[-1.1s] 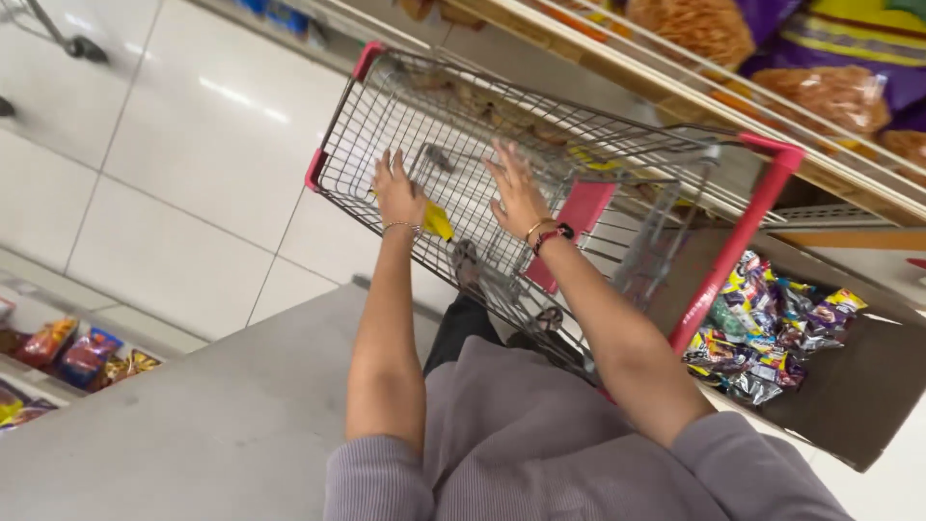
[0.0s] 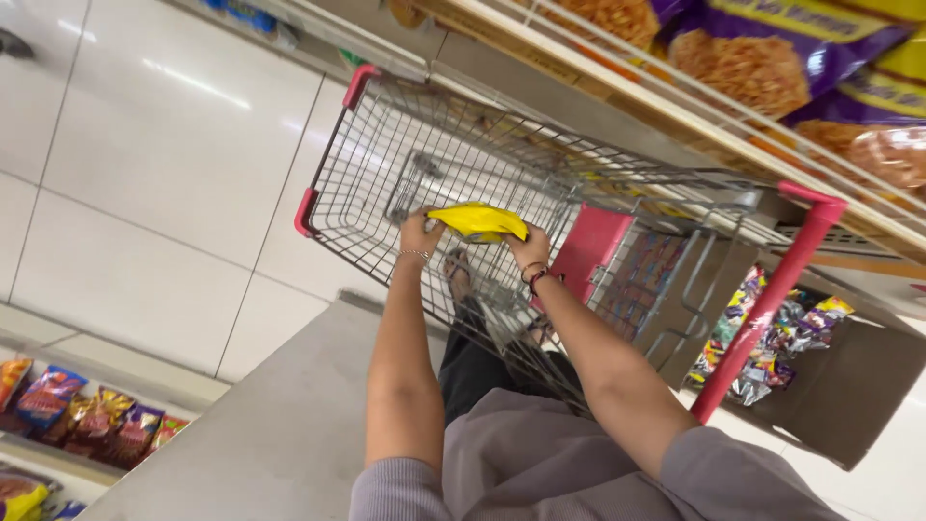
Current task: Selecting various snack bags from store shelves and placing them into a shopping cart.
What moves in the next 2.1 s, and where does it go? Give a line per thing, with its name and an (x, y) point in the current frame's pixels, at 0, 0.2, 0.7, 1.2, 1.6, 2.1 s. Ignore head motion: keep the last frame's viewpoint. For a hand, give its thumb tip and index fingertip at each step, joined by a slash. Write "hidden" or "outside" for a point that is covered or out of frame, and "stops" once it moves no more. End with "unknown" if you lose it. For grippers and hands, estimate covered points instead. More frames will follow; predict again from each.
yellow Balaji snack bag: (479, 224) (502, 217) (553, 180) outside hidden hidden
left hand: (445, 220)/(439, 207) (468, 214)/(461, 205) (510, 162)/(501, 147) outside unknown
right hand: (502, 234)/(509, 225) (523, 225)/(536, 220) (595, 179)/(607, 169) outside unknown

